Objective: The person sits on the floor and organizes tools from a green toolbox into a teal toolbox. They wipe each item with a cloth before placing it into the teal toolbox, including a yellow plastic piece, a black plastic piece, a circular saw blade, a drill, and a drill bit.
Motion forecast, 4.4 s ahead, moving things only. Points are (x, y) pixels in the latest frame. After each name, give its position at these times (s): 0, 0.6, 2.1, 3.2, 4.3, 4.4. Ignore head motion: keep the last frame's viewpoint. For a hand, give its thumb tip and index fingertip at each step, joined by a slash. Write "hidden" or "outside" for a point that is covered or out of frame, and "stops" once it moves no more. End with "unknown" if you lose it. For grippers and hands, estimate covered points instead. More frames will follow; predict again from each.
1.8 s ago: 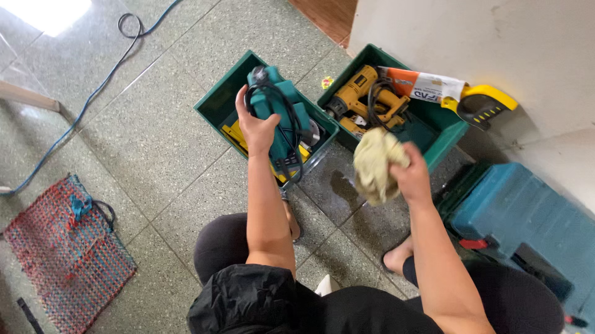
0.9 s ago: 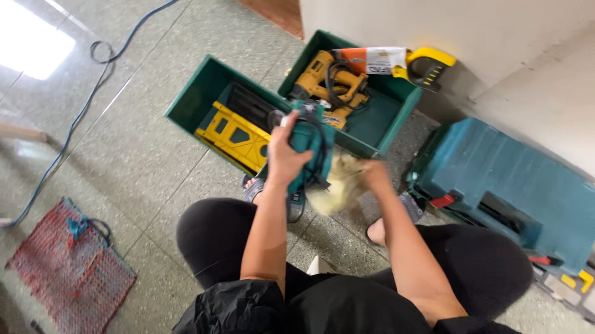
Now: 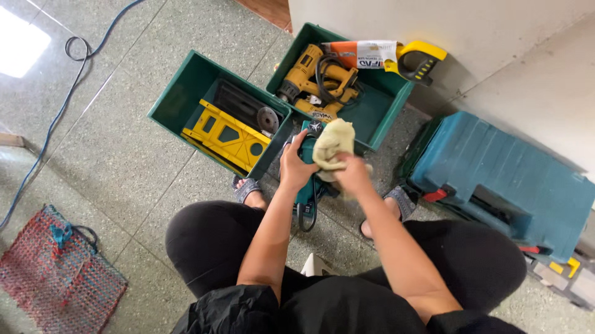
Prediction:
pale yellow cloth: (334, 148) (401, 151) (405, 144) (377, 148) (362, 147) (358, 148)
teal electric planer with cord: (310, 165) (314, 159) (332, 60) (324, 48) stops
yellow plastic miter box: (226, 136) (226, 136) (226, 136) (226, 136) (226, 114) (226, 99)
left hand: (318, 165)/(304, 129) (317, 160)/(312, 120) (336, 59)/(344, 56) (271, 94)/(254, 80) (244, 119)/(240, 122) (244, 117)/(242, 118)
right hand: (328, 171)/(331, 159) (414, 129)/(419, 121) (404, 146)/(411, 131) (377, 145)/(381, 134) (361, 142)/(362, 131) (357, 144)/(358, 131)

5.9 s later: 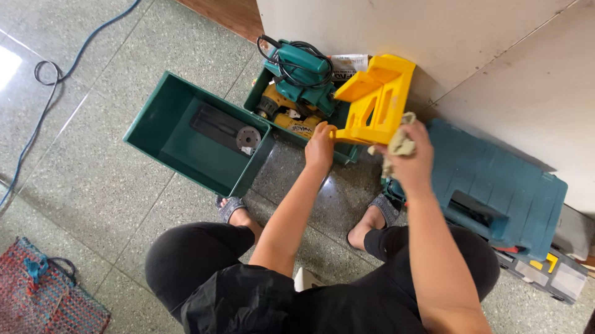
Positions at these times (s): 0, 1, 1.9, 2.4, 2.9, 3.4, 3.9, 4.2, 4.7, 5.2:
pale yellow cloth: (401, 144) (366, 159) (349, 172) (341, 169) (335, 151) (342, 132) (346, 177) (362, 157) (367, 191) (333, 208)
yellow plastic miter box: (377, 100) (363, 97) (365, 92) stops
long black plastic tray: (221, 127) (221, 127) (221, 127) (209, 99) (184, 77) (377, 162) (294, 137) (307, 145) (317, 148) (320, 148)
grey circular saw blade: (248, 139) (248, 139) (248, 139) (243, 126) (227, 108) (335, 213) (284, 183) (292, 182) (303, 178) (317, 178)
left hand: (334, 140)/(334, 129) (349, 133)/(344, 125) (257, 141)/(256, 150) (252, 139)/(247, 150) (236, 126)/(233, 126) (328, 209)/(334, 172) (273, 172)/(258, 128) (283, 175)/(280, 131) (296, 178)/(292, 149) (309, 174)/(294, 149)
right hand: (379, 149)/(393, 134) (362, 151)/(370, 134) (333, 158)/(343, 159) (329, 159)/(339, 159) (324, 145)/(332, 131) (379, 120)/(371, 113) (339, 163)/(346, 146) (361, 144)/(383, 111) (342, 180)/(348, 175) (322, 183)/(322, 183)

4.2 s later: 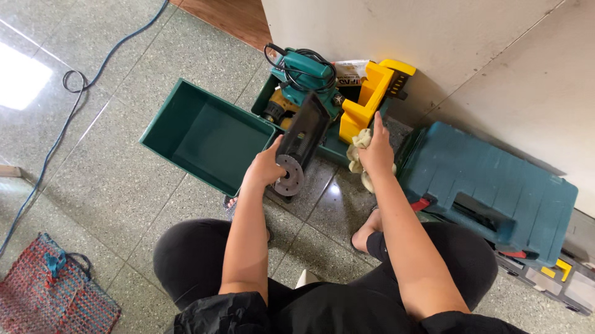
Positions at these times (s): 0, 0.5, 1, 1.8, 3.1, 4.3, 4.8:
pale yellow cloth: (361, 156) (366, 189) (334, 207) (343, 192) (365, 170) (404, 137) (350, 165)
long black plastic tray: (300, 139) (312, 143) (318, 145) (323, 135) (350, 113) (338, 108) (328, 104)
grey circular saw blade: (287, 175) (299, 172) (314, 174) (322, 152) (358, 112) (371, 98) (320, 120)
left hand: (284, 174)/(281, 131) (297, 177)/(294, 149) (310, 173)/(296, 149) (316, 185)/(327, 156) (339, 135)/(349, 114) (337, 138)/(326, 112) (327, 142)/(317, 123)
right hand: (360, 144)/(380, 111) (342, 178)/(348, 173) (323, 182)/(323, 182) (334, 163)/(332, 167) (355, 153)/(369, 132) (392, 118)/(399, 113) (348, 149)/(348, 145)

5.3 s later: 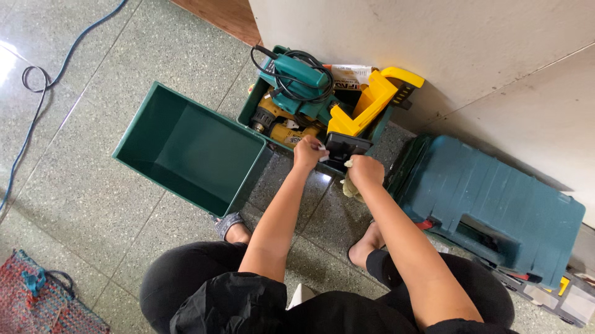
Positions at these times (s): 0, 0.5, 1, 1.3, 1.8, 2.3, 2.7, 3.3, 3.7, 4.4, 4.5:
pale yellow cloth: (351, 185) (365, 192) (366, 191) (367, 191) (354, 188) (348, 177) (337, 174) (344, 195) (321, 186) (264, 217) (266, 213)
green plastic bin: (191, 148) (191, 148) (191, 148) (191, 148) (191, 148) (203, 158) (209, 166) (228, 169) (252, 180) (265, 178) (268, 182)
green plastic bin with yellow drill and saw: (314, 111) (314, 111) (316, 119) (317, 120) (311, 112) (310, 106) (301, 101) stops
left hand: (326, 152)/(317, 144) (335, 161)/(327, 154) (299, 100)/(298, 73) (295, 87)/(314, 66) (290, 88)/(305, 62) (271, 175)/(261, 161) (275, 185)/(276, 175) (290, 193)/(289, 183) (328, 186)/(316, 167) (244, 202)/(242, 198) (255, 198)/(254, 194)
right hand: (352, 166)/(351, 164) (354, 173)/(364, 168) (355, 168)/(367, 165) (357, 170)/(362, 167) (349, 165)/(357, 162) (341, 155)/(351, 154) (332, 153)/(340, 154) (336, 186)/(330, 179) (334, 175)/(316, 175) (309, 204)/(321, 180) (315, 206)/(321, 181)

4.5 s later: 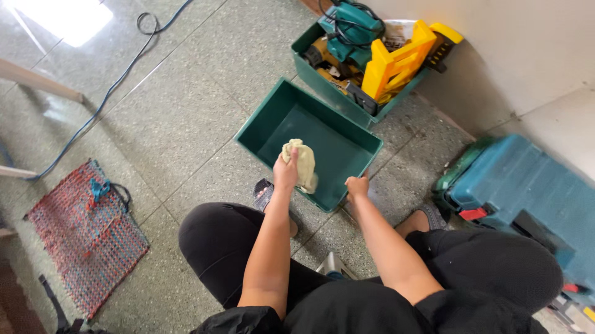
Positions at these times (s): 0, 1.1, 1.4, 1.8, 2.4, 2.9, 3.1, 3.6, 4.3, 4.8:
pale yellow cloth: (301, 165) (306, 180) (329, 207) (338, 206) (370, 211) (396, 221) (388, 228) (378, 240) (379, 243) (425, 237)
green plastic bin: (309, 144) (341, 205) (340, 195) (325, 164) stops
teal tool case with red latches: (525, 209) (525, 209) (525, 209) (525, 209) (525, 209) (525, 209) (525, 209) (557, 236) (551, 244) (546, 246)
left hand: (296, 147)/(294, 147) (315, 173)/(314, 157) (349, 201)/(352, 196) (350, 194)/(332, 195) (374, 193)/(370, 187) (412, 206)/(407, 203) (414, 221)/(409, 218) (404, 241)/(397, 232) (405, 243)/(398, 232) (447, 225)/(447, 226)
right hand: (346, 177)/(357, 156) (408, 219)/(428, 192) (399, 206)/(417, 186) (369, 190)/(388, 176) (374, 194)/(371, 188) (474, 246)/(475, 242) (501, 253)/(488, 246) (503, 234)/(494, 235) (498, 238)/(500, 260) (464, 233)/(443, 231)

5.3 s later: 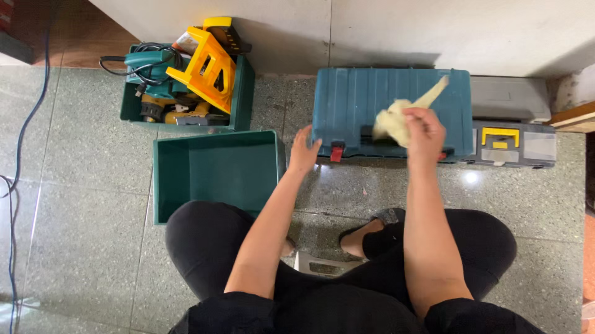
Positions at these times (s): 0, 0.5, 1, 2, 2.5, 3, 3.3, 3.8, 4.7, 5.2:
pale yellow cloth: (402, 119) (356, 96) (447, 104) (395, 177) (390, 174) (386, 175) (381, 169) (333, 174) (336, 156) (307, 159)
teal tool case with red latches: (392, 113) (387, 112) (384, 114) (388, 109) (388, 102) (391, 93) stops
black grinding disc: hidden hidden hidden hidden (460, 89) (460, 89) (460, 89) (435, 110) (384, 129) (332, 165)
left hand: (321, 140)/(310, 123) (321, 152)/(310, 134) (329, 154)/(315, 153) (328, 126)/(331, 128) (329, 42)/(334, 50) (335, 25)/(333, 13) (330, 44)/(330, 31) (339, 160)/(328, 150) (330, 162)/(324, 143) (299, 163)/(294, 145)
right hand: (401, 121)/(399, 114) (328, 119)/(325, 104) (441, 99)/(445, 86) (395, 166)/(397, 144) (389, 162)/(382, 144) (386, 162)/(377, 147) (381, 157)/(372, 146) (398, 129)/(405, 124) (389, 136)/(391, 137) (349, 160)/(345, 157)

